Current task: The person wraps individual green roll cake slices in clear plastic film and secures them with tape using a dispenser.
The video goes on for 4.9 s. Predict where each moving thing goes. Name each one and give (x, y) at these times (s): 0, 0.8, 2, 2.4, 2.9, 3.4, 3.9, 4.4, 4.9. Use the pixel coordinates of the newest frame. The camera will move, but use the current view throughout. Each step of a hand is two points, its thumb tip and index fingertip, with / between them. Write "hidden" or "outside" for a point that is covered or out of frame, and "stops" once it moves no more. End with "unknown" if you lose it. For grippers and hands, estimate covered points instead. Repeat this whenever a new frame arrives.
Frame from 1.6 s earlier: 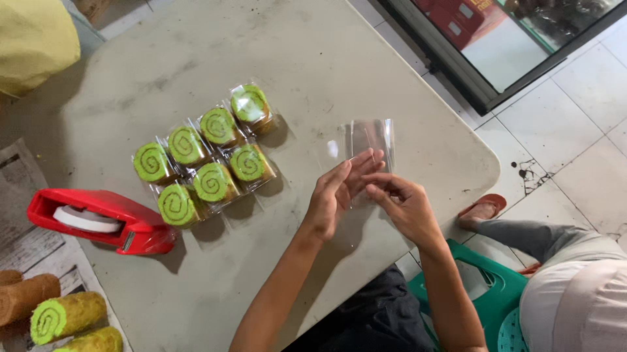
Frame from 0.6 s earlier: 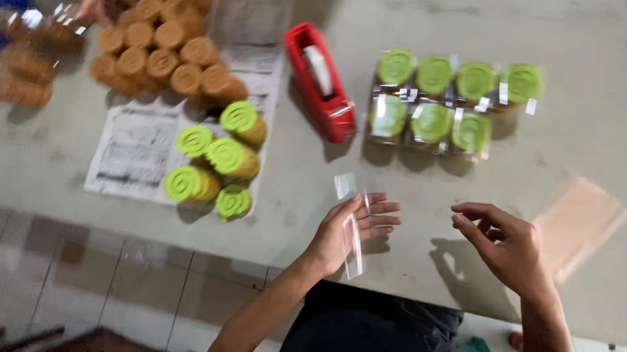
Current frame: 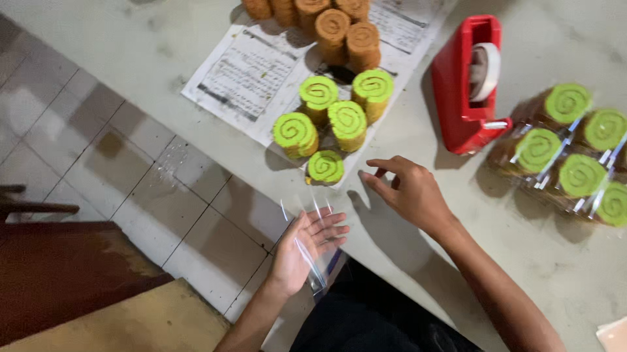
green roll cake slice: (325, 167) (335, 171) (360, 203) (359, 199) (371, 197) (377, 199) (387, 207) (397, 210) (422, 218)
clear plastic film sheet: (313, 240) (304, 239) (356, 216) (355, 211) (366, 207) (375, 210) (388, 208) (399, 205) (428, 214)
left hand: (303, 212)/(333, 210) (287, 206)/(317, 200) (340, 181)/(369, 181) (339, 181)/(372, 177) (355, 179)/(388, 177) (360, 178)/(393, 175) (373, 187)/(403, 183) (384, 193)/(410, 185) (415, 200)/(438, 197)
right hand: (364, 180)/(366, 165) (339, 175)/(349, 162) (365, 226)/(380, 195) (365, 232)/(388, 191) (382, 252)/(384, 240) (388, 252)/(386, 246) (403, 219)/(409, 214) (412, 213)/(427, 207) (435, 217)/(467, 196)

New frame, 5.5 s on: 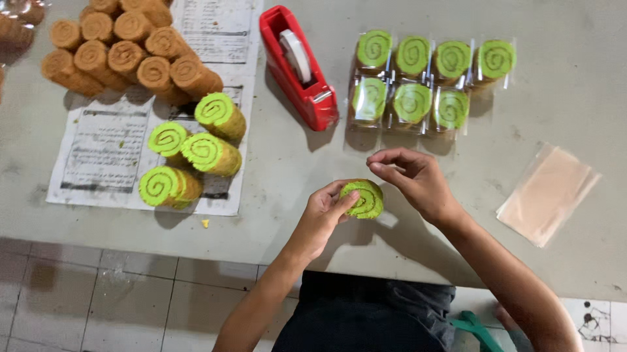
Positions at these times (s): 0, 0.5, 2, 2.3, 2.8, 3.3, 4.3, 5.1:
green roll cake slice: (362, 198) (368, 191) (366, 185) (351, 182) (303, 162) (302, 155) stops
clear plastic film sheet: (362, 188) (366, 189) (366, 183) (351, 180) (305, 161) (304, 154) stops
small piece of clear tape: hidden hidden hidden hidden hidden (311, 93) (318, 102) (333, 140)
left hand: (360, 194)/(363, 184) (367, 187)/(371, 175) (359, 188)/(362, 172) (342, 186)/(345, 171) (296, 166)/(299, 154) (294, 160)/(297, 147) stops
right hand: (372, 167)/(373, 154) (384, 197)/(380, 191) (381, 188)/(393, 165) (370, 189)/(378, 164) (343, 100)/(343, 89) (313, 84)/(316, 91) (320, 101)/(326, 116) (337, 144)/(336, 133)

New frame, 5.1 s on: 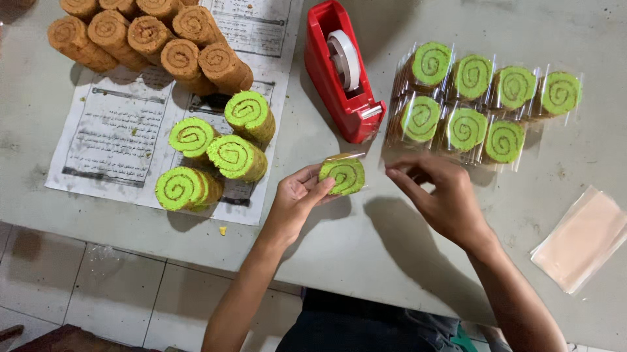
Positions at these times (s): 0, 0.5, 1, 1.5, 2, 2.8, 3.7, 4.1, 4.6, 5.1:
green roll cake slice: (342, 175) (398, 174) (422, 179) (425, 180) (423, 181) (475, 197) (512, 141) stops
clear plastic film sheet: (343, 173) (398, 172) (422, 178) (425, 179) (424, 179) (476, 196) (512, 141) stops
small piece of clear tape: (382, 166) (423, 182) (438, 179) (439, 177) (442, 182) hidden hidden hidden hidden hidden
left hand: (334, 180)/(336, 164) (393, 182)/(393, 163) (424, 188)/(424, 172) (425, 189)/(425, 170) (421, 186)/(421, 171) (478, 213)/(473, 195) (467, 203)/(463, 192) (463, 203)/(461, 193) (456, 203)/(456, 195) (464, 205)/(463, 196)
right hand: (387, 171)/(386, 160) (425, 208)/(433, 160) (435, 198)/(448, 158) (434, 184)/(451, 157) (435, 203)/(456, 162) (492, 215)/(504, 190) (538, 140)/(546, 136) (566, 153)/(571, 153) outside (619, 258)/outside

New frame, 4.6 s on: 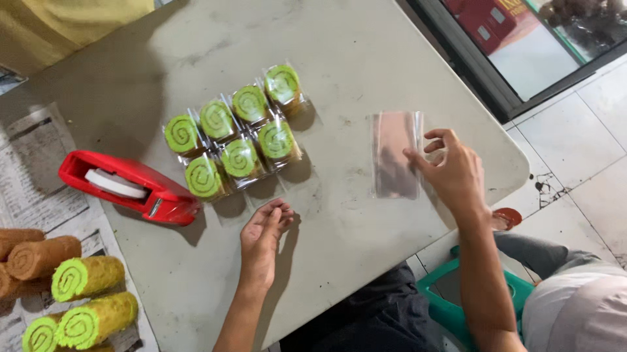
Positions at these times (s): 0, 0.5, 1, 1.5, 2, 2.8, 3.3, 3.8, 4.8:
clear plastic film sheet: (397, 154) (406, 146) (430, 158) (415, 166) (390, 188) (212, 287) outside outside outside
left hand: (279, 211)/(282, 202) (279, 212)/(282, 201) (275, 212)/(279, 203) (289, 217)/(295, 208) (312, 220)/(314, 204) (177, 274)/(198, 245) outside outside outside
right hand: (406, 152)/(426, 137) (413, 154)/(424, 143) (435, 151)/(463, 130) (421, 182)/(425, 160) (393, 178)/(385, 161) (271, 288)/(264, 275) outside/(145, 340) outside outside

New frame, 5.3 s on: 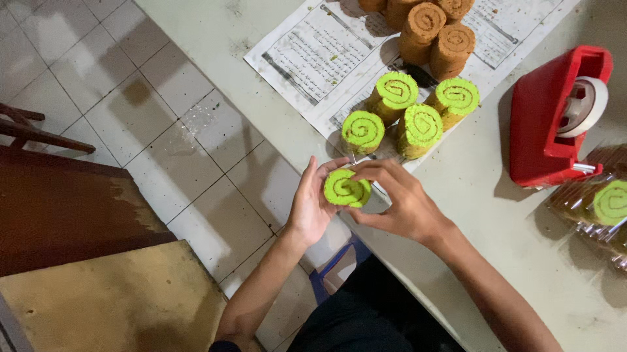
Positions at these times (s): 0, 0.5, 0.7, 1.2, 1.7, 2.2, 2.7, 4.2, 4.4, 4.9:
green roll cake slice: (347, 189) (355, 196) (358, 196) (379, 197) (389, 200) (407, 208) (413, 220) (424, 217) (426, 223) (436, 223)
clear plastic film sheet: (341, 198) (348, 205) (351, 208) (375, 215) (393, 213) (416, 215) (426, 216) (445, 220) (452, 217) (456, 223)
left hand: (310, 158)/(344, 160) (334, 161)/(361, 168) (337, 164)/(362, 170) (366, 173)/(391, 177) (385, 177)/(414, 183) (409, 184)/(443, 187) (420, 201)/(448, 199) (447, 220)/(446, 201) (446, 225)/(448, 207) (466, 228)/(465, 215)
right hand: (348, 209)/(352, 176) (353, 216)/(364, 188) (359, 220)/(371, 189) (387, 221)/(398, 191) (406, 235)/(417, 194) (427, 252)/(428, 246) (439, 227)/(450, 221) (453, 222)/(462, 211) (474, 214)/(503, 180) (477, 240)/(480, 233)

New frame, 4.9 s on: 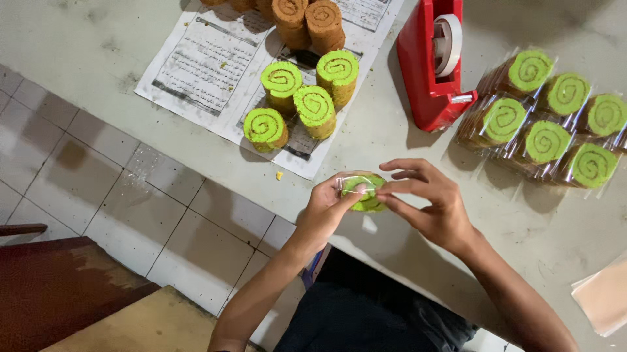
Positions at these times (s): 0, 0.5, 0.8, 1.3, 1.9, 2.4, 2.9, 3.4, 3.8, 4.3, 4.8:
green roll cake slice: (362, 192) (368, 193) (371, 193) (372, 191) (372, 194) (373, 191) (381, 186) (384, 185) (385, 177) (407, 171) (408, 170)
clear plastic film sheet: (360, 188) (367, 189) (371, 191) (373, 189) (374, 192) (373, 189) (381, 184) (384, 184) (386, 175) (410, 171) (410, 170)
left hand: (368, 190)/(370, 176) (373, 192)/(374, 177) (375, 191)/(377, 172) (370, 193)/(368, 165) (368, 193)/(366, 177) (371, 193)/(369, 168) (371, 190)/(370, 155) (378, 188)/(381, 173) (380, 180)/(381, 165) (401, 170)/(403, 156) (402, 170)/(405, 156)
right hand: (380, 197)/(378, 190) (385, 204)/(380, 197) (380, 201)/(385, 193) (380, 205)/(391, 173) (407, 169)/(383, 175) (380, 195)/(379, 175) (386, 190)/(391, 164) (393, 192)/(395, 161) (435, 195)/(432, 154) (473, 80)/(473, 84) (472, 85)/(464, 93)

